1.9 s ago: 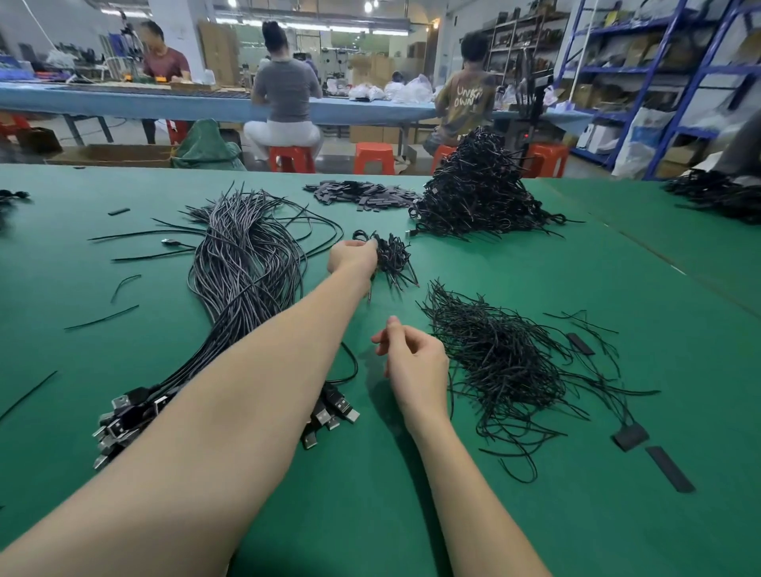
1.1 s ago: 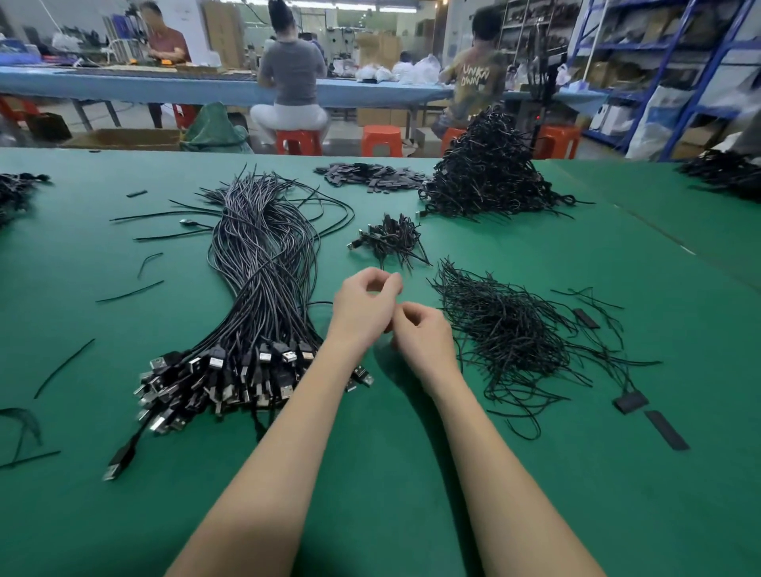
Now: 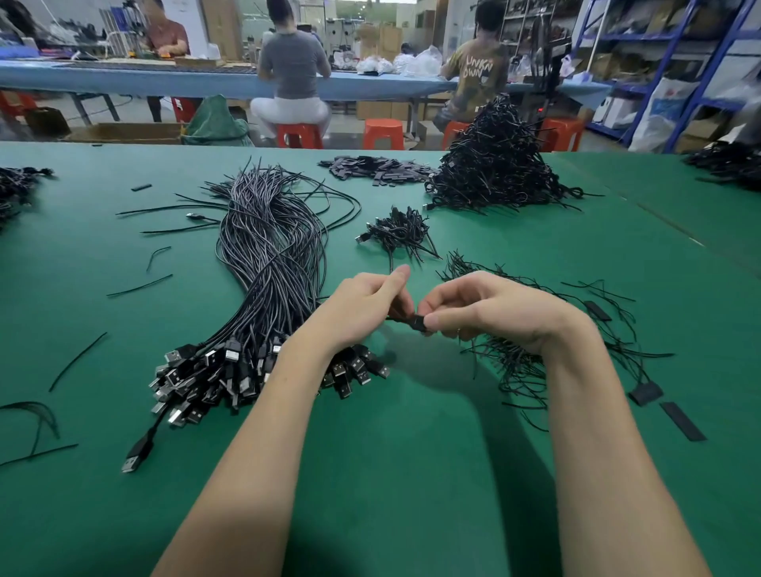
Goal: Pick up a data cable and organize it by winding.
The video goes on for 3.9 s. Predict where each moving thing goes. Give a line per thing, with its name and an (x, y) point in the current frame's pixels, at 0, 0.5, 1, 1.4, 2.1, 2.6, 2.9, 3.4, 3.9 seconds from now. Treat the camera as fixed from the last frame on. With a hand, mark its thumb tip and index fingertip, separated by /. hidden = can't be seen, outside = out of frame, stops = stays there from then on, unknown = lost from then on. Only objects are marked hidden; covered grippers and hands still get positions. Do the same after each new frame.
black USB cable: (411, 321) (422, 252) (454, 227) (403, 250) (417, 273) (407, 296) (412, 266) (414, 336) (468, 322)
left hand: (407, 265)/(415, 315) (418, 263)/(408, 314) (449, 238)/(480, 250) (387, 193)/(439, 211) (404, 217)/(441, 243) (348, 211)/(355, 227) (350, 239)/(341, 251) (351, 212)/(354, 239) (405, 244)/(442, 256)
right hand: (424, 325)/(420, 327) (438, 266)/(424, 253) (395, 281)/(381, 259) (397, 276)/(395, 304) (403, 281)/(415, 327) (391, 330)/(408, 360) (433, 253)/(424, 293) (425, 346)/(438, 375) (423, 258)/(416, 257)

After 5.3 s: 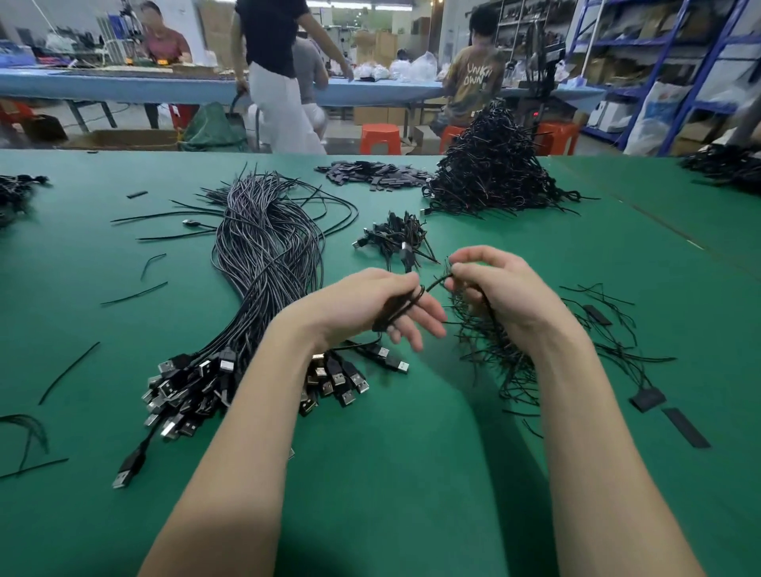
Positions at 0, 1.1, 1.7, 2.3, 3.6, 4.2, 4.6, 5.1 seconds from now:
black USB cable: (407, 305) (416, 288) (413, 263) (434, 261) (406, 266) (396, 277) (391, 267) (437, 302)
black twist tie: hidden hidden hidden hidden (414, 251) (399, 268) (409, 268) (450, 296)
left hand: (415, 276)/(435, 321) (399, 247)/(411, 268) (415, 270)/(420, 273) (443, 269)/(433, 269) (395, 265)/(397, 275) (389, 259)/(401, 272) (379, 260)/(385, 268) (431, 293)/(429, 304)
right hand: (451, 268)/(447, 262) (421, 257)/(423, 253) (420, 255)/(420, 249) (436, 251)/(439, 255) (422, 252)/(430, 247) (411, 278)/(415, 278) (419, 270)/(419, 268) (447, 303)/(447, 305)

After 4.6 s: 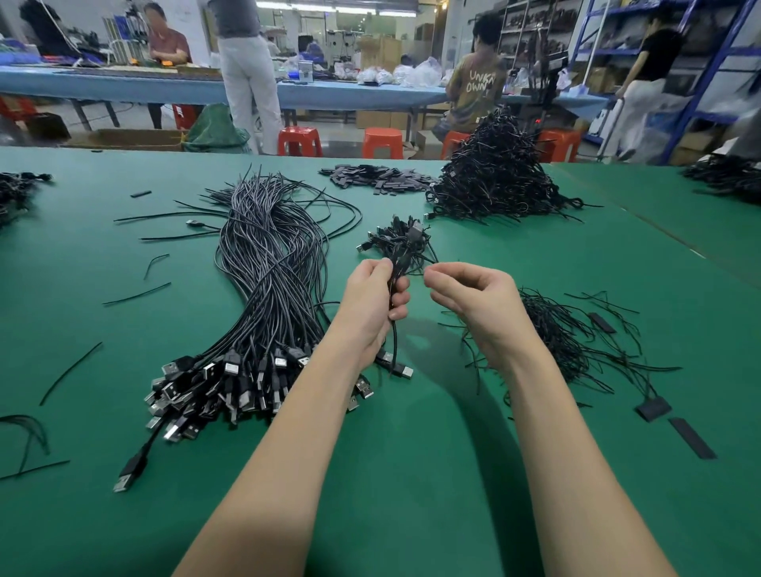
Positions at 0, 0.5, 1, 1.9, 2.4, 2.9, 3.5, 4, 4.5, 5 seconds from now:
black USB cable: (397, 271) (444, 307) (449, 334) (390, 273) (406, 276) (404, 283) (407, 283) (390, 278) (392, 287) (391, 288)
black twist tie: (416, 272) (457, 302) (452, 317) (412, 263) (427, 261) (414, 263) (422, 261) (403, 265) (409, 268) (409, 279)
left hand: (386, 264)/(392, 272) (438, 299)/(435, 309) (445, 328)/(444, 336) (406, 270)/(409, 263) (422, 271)/(425, 266) (416, 265)/(420, 272) (418, 266)/(404, 264) (399, 257)/(383, 264) (404, 268)/(388, 271) (405, 271)/(388, 273)
right hand: (426, 275)/(426, 273) (453, 309)/(453, 310) (449, 311)/(453, 309) (418, 268)/(415, 267) (430, 259)/(430, 267) (419, 259)/(421, 261) (420, 261)/(422, 269) (403, 278)/(405, 260) (407, 274)/(413, 263) (406, 283)/(408, 286)

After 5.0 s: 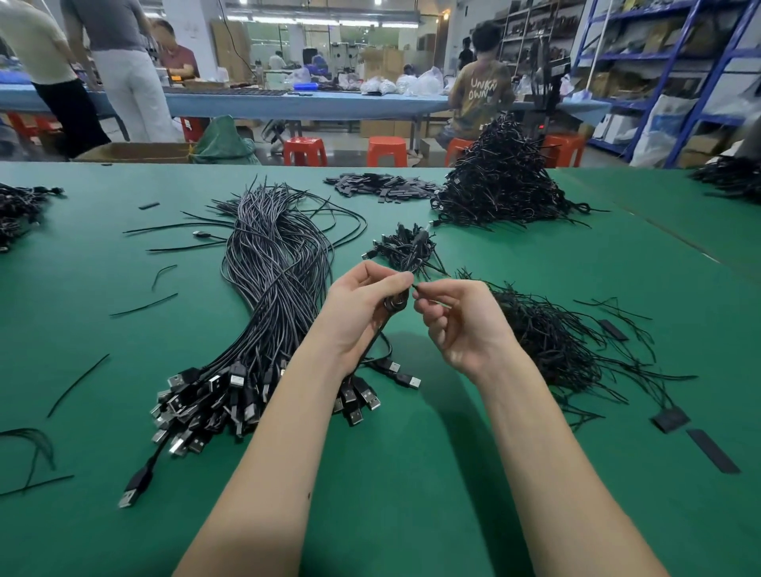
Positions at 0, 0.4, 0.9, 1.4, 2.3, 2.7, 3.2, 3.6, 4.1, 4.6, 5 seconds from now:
black USB cable: (397, 297) (393, 297) (392, 296) (391, 293) (391, 304) (391, 284) (407, 251) (412, 255) hidden hidden hidden
black USB cable: hidden hidden hidden hidden hidden hidden hidden hidden (395, 356) (404, 355) (406, 345)
left hand: (411, 280)/(394, 283) (405, 278)/(392, 281) (402, 276)/(391, 276) (403, 275)/(402, 282) (402, 288)/(391, 291) (390, 275)/(381, 277) (423, 267)/(401, 252) (425, 270)/(408, 259) (396, 298)/(410, 319) (403, 316)/(393, 347) (385, 312)/(374, 326)
right hand: (412, 292)/(414, 295) (411, 289)/(414, 283) (404, 281)/(412, 268) (411, 285)/(412, 272) (407, 298)/(411, 301) (411, 302)/(402, 315) (392, 320)/(383, 335) (391, 321)/(383, 339) (393, 333)/(393, 345) (397, 367)/(407, 364) (408, 342)/(400, 351)

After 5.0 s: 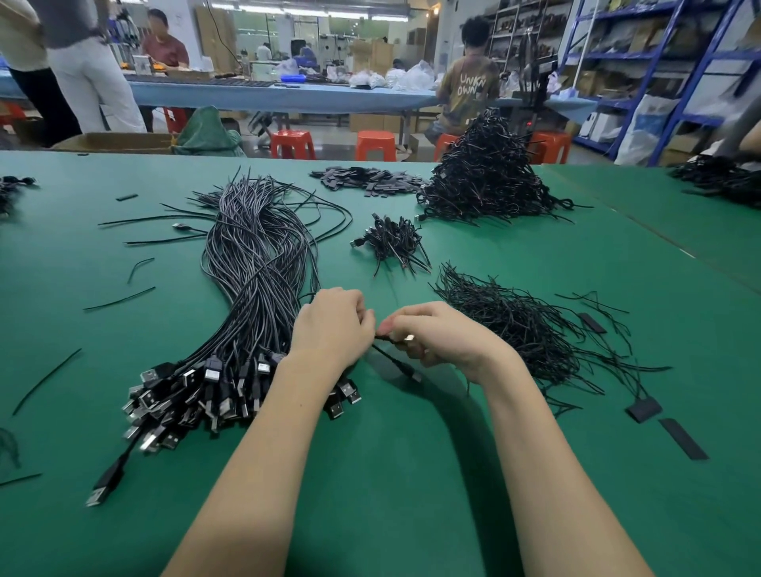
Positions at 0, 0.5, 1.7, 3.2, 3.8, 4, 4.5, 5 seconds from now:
black USB cable: (388, 338) (401, 274) (389, 324) (361, 281) (383, 287) (371, 267) (370, 276) (389, 298)
left hand: (367, 306)/(356, 320) (343, 334)/(359, 324) (346, 225)/(357, 243) (341, 220)/(387, 211) (392, 251)/(418, 270) (363, 228)/(412, 231) (366, 246)/(383, 261) (384, 292)/(400, 323)
right hand: (390, 335)/(382, 344) (468, 242)/(459, 243) (394, 358)/(376, 375) (381, 337)/(391, 344) (419, 265)/(411, 260) (389, 340)/(394, 332) (416, 323)/(415, 324) (409, 268)/(412, 268)

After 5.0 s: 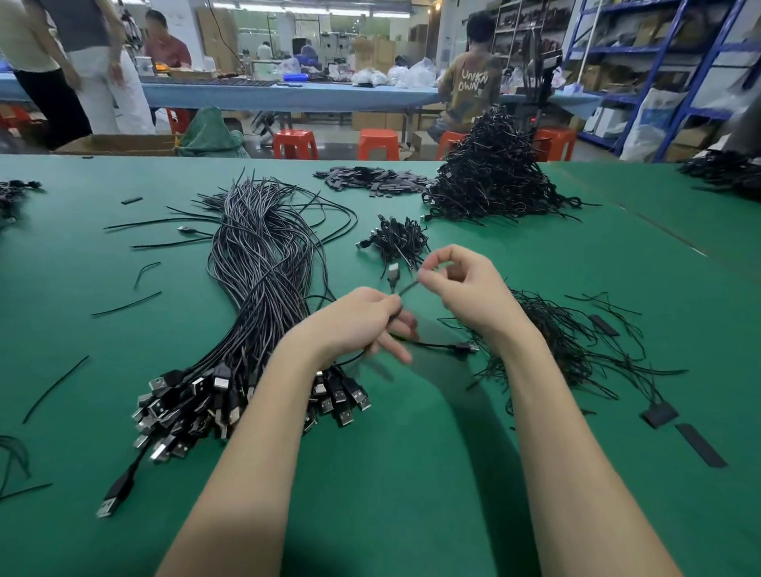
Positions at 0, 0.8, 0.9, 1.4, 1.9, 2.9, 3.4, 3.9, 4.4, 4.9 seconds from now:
black USB cable: (398, 302) (402, 289) (406, 291) (410, 278) (409, 281) (411, 280) (413, 298) (395, 297) stops
left hand: (393, 297)/(409, 327) (388, 253)/(378, 268) (391, 255)/(385, 274) (402, 248)/(416, 281) (400, 250)/(415, 285) (401, 290)/(410, 297) (399, 297)/(404, 306) (383, 301)/(388, 305) stops
right hand: (419, 272)/(421, 272) (410, 272)/(403, 275) (407, 279)/(403, 274) (413, 262)/(404, 271) (410, 271)/(409, 291) (407, 270)/(403, 265) (424, 266)/(421, 282) (443, 278)/(446, 270) (455, 279)/(458, 276) (463, 264)/(459, 253)

